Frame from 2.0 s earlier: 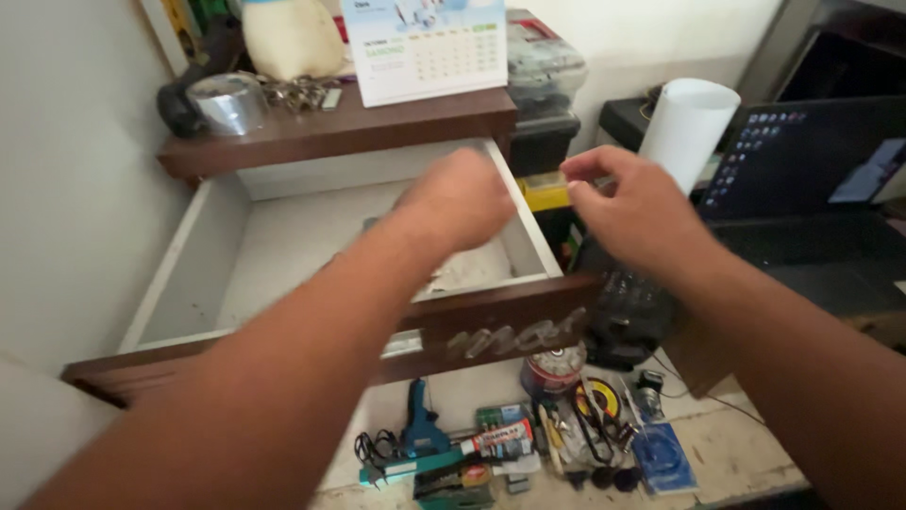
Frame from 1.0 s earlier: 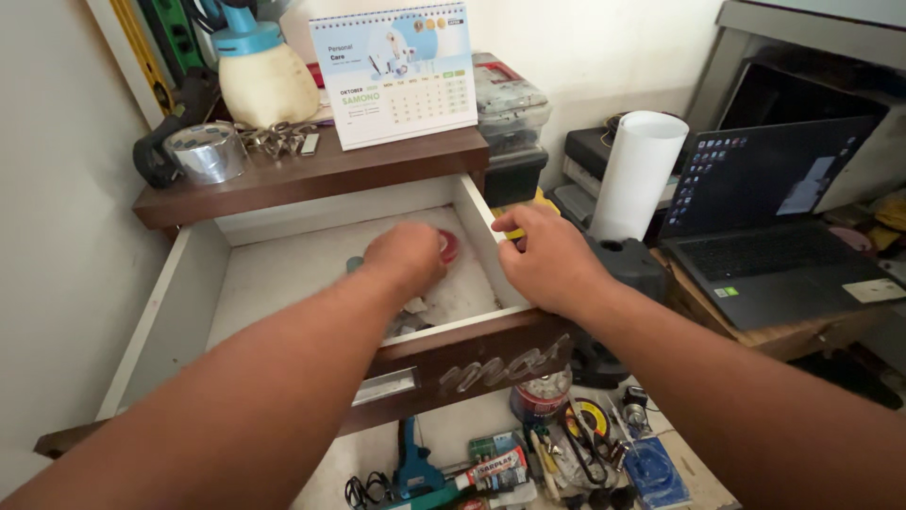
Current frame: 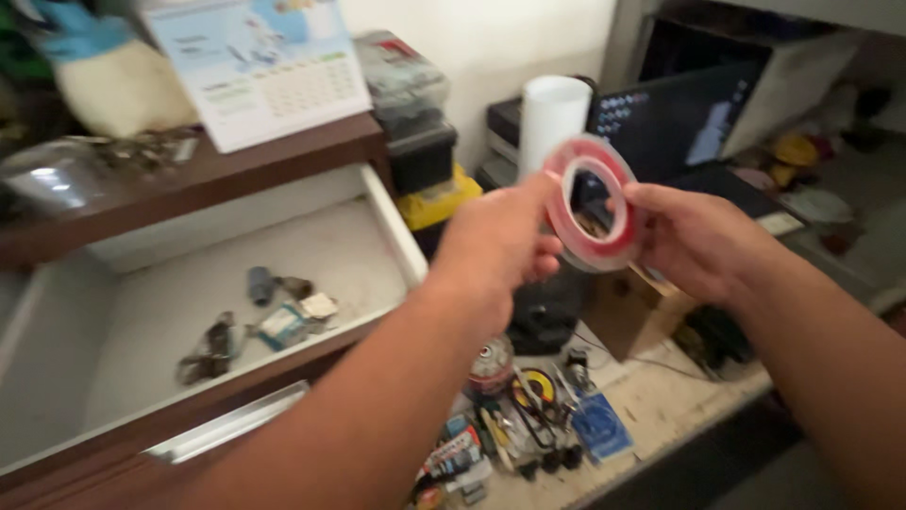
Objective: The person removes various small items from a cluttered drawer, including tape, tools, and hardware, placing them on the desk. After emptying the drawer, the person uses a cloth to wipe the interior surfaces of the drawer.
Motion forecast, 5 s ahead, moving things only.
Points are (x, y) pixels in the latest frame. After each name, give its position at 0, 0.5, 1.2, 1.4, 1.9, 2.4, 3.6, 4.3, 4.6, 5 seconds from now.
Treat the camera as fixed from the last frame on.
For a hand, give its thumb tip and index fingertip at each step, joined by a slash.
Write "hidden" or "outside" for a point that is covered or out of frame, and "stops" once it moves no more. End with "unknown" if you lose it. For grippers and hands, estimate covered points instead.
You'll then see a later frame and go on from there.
red double-sided tape roll: (593, 204) (601, 360) (508, 377) (503, 378) (505, 368) stops
gray cylindrical fitting: (259, 285) (259, 285) (259, 285) (259, 285) (259, 285) (259, 285) hidden (258, 248) (371, 186) (600, 329)
small hole saw bit: (294, 286) (294, 286) (294, 286) (294, 286) (294, 286) (294, 286) (281, 283) (283, 223) (410, 180) (602, 298)
left hand: (548, 183)/(556, 203) (577, 367)/(576, 368) (474, 419)/(480, 422) (473, 419)/(479, 422) (509, 388)/(513, 391) (580, 278)/(586, 291) (260, 288)/(239, 275) (259, 247)/(253, 278) (361, 192)/(377, 223) (602, 344)/(599, 360)
right hand: (633, 189)/(607, 201) (641, 346)/(627, 352) (529, 375)/(527, 372) (523, 372)/(522, 371) (549, 356)/(551, 348) (559, 225)/(553, 214) (289, 290)/(313, 279) (300, 227)/(328, 229) (438, 185)/(443, 194) (618, 300)/(611, 309)

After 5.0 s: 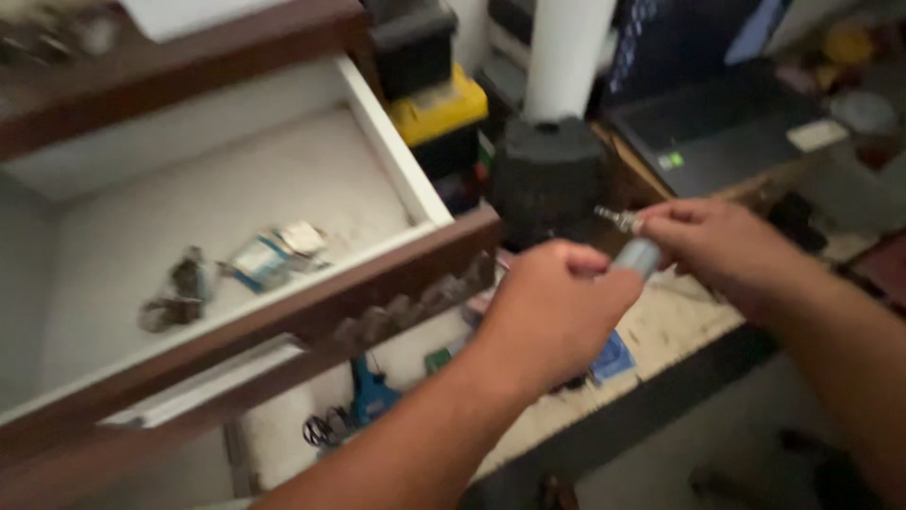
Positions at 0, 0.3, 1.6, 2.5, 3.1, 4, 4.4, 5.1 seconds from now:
gray cylindrical fitting: (637, 259) hidden (517, 433) (505, 419) (497, 409) stops
small hole saw bit: (626, 221) (590, 384) (549, 429) (531, 418) (517, 410) stops
bunch of metal hardware: (178, 293) (178, 293) (178, 293) (178, 293) (178, 293) (178, 293) (184, 272) (193, 271)
left hand: (637, 277)/(626, 294) (553, 402)/(533, 399) (516, 446)/(498, 431) (514, 425)/(500, 407) (521, 273)/(507, 265) (149, 268)/(121, 268) (189, 268)/(140, 272) (217, 277)/(171, 271)
right hand: (643, 224)/(631, 233) (600, 382)/(604, 378) (540, 442)/(550, 430) (533, 413)/(538, 388) (513, 143)/(514, 110) (245, 187)/(248, 178) (247, 190)/(245, 181) (245, 195)/(242, 184)

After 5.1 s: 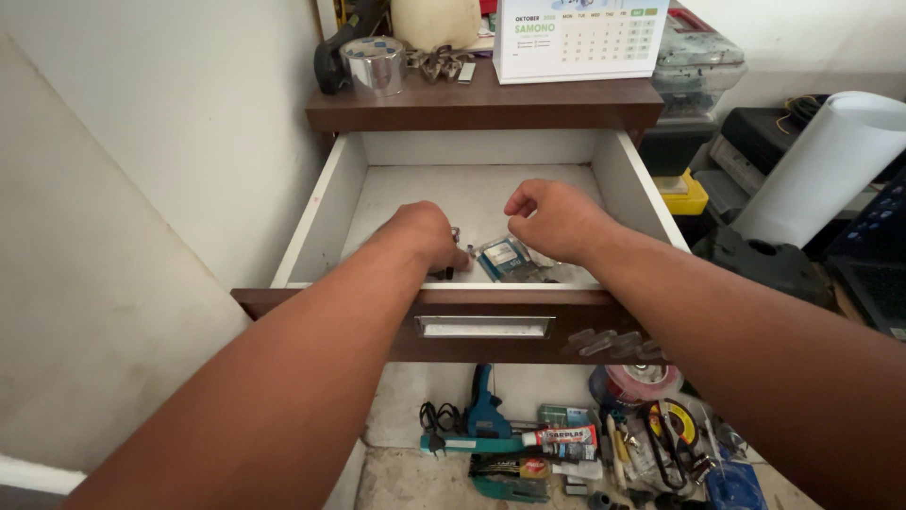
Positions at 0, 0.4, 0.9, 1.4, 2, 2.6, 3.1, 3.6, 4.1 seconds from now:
bunch of metal hardware: (449, 258) (454, 242) (458, 239) (461, 237) (444, 245) (527, 188) outside outside (597, 498)
left hand: (467, 270)/(436, 251) (456, 263)/(435, 247) (454, 261)/(443, 246) (456, 256)/(444, 243) (458, 235)/(447, 247) (540, 168)/(546, 170) outside (647, 493)/(655, 507) (590, 481)/(585, 486)
right hand: (516, 224)/(514, 215) (510, 228)/(508, 218) (502, 234)/(498, 223) (500, 230)/(496, 219) (509, 226)/(506, 215) (579, 185)/(567, 179) outside outside outside/(611, 509)

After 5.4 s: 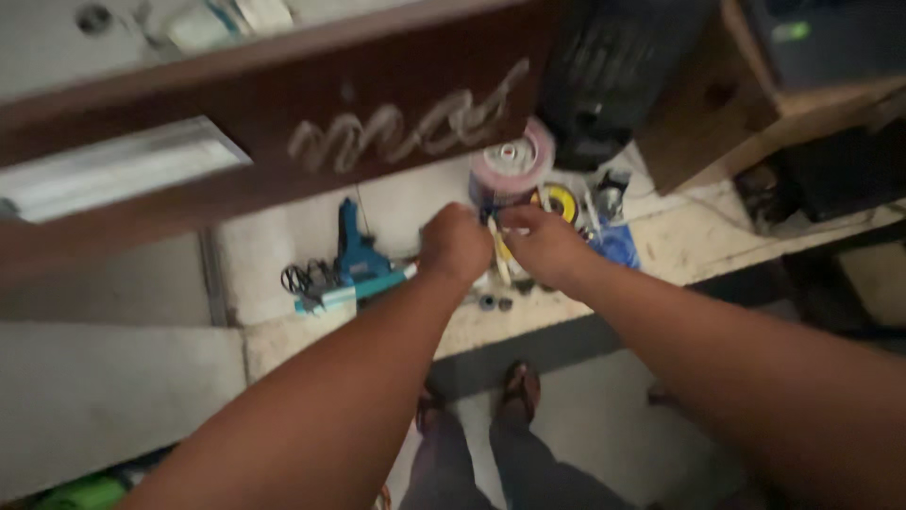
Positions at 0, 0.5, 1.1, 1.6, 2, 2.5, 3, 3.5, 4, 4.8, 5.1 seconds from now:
thin metal hex key: (100, 8) (100, 8) (100, 8) (100, 8) (100, 8) hidden hidden hidden outside outside hidden
left hand: (476, 226)/(470, 223) (609, 207)/(599, 214) outside outside outside outside outside outside outside outside unknown
right hand: (506, 235)/(499, 219) (647, 73)/(629, 32) outside outside outside outside outside outside outside outside unknown

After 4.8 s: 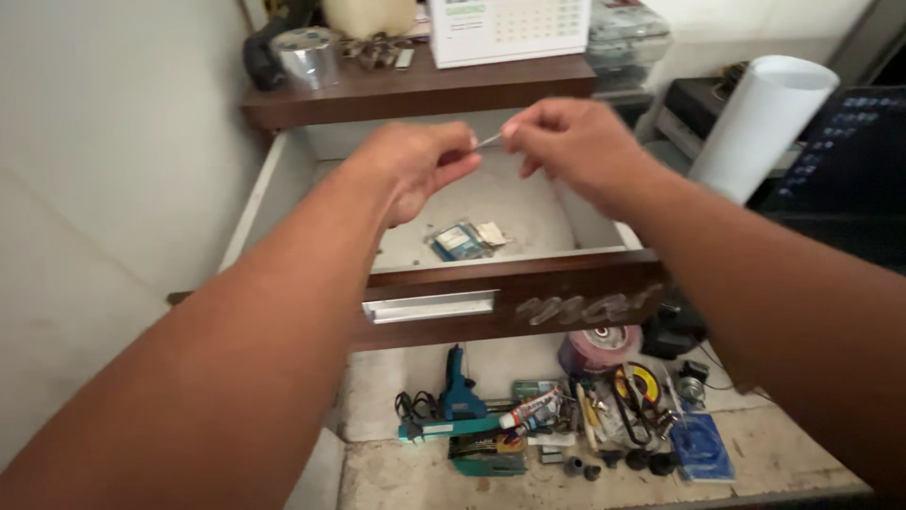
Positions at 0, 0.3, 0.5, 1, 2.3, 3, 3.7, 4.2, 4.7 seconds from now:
thin metal hex key: (488, 140) (687, 132) hidden hidden hidden hidden hidden hidden hidden
left hand: (475, 140)/(467, 139) (679, 133)/(671, 139) (858, 184)/(847, 197) (710, 392)/(710, 401) (584, 432)/(581, 435) (755, 233)/(742, 243) (396, 235)/(374, 234) (387, 241)/(366, 239) (381, 260)/(376, 261)
right hand: (511, 136)/(508, 139) (730, 114)/(715, 121) (899, 163)/(875, 168) (702, 379)/(692, 376) (608, 427)/(601, 425) (747, 195)/(725, 186) (468, 179)/(468, 182) (438, 232)/(428, 230) (430, 249)/(419, 245)

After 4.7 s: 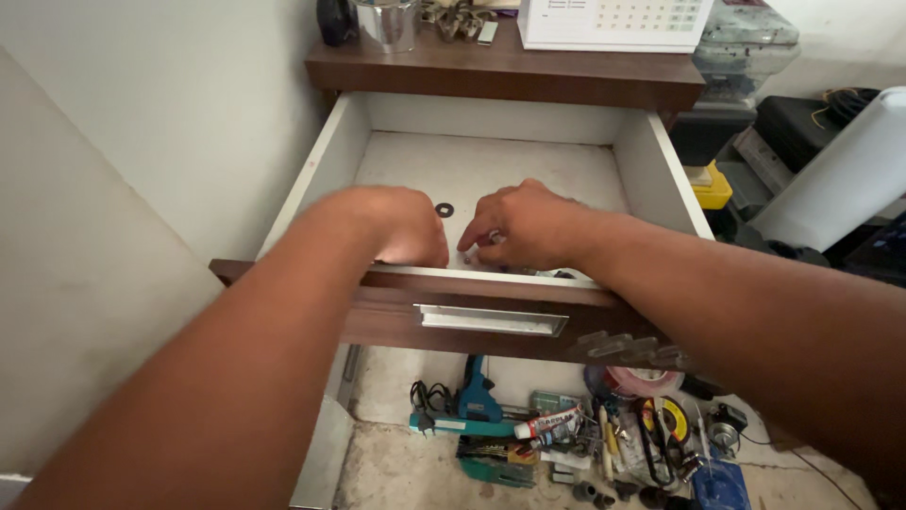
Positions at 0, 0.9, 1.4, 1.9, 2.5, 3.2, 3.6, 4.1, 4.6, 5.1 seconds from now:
black washer: (444, 210) (444, 210) (444, 210) (444, 210) (444, 210) (444, 210) (469, 196) (504, 177) (729, 173) hidden
small dark screws and nuts: hidden (465, 256) (479, 233) (528, 184) (524, 174) hidden hidden (497, 181) (713, 175) hidden
left hand: (428, 268)/(422, 267) (459, 265)/(433, 251) (466, 246)/(471, 232) (529, 166)/(526, 174) (532, 136)/(546, 140) (462, 215)/(435, 214) (473, 216)/(443, 210) (530, 154)/(525, 161) (769, 142)/(766, 143) outside
right hand: (478, 261)/(466, 254) (494, 237)/(489, 232) (518, 210)/(512, 205) (558, 180)/(560, 178) (557, 142)/(549, 135) (551, 196)/(546, 191) (560, 216)/(552, 215) (562, 170)/(551, 168) (834, 152)/(808, 143) outside

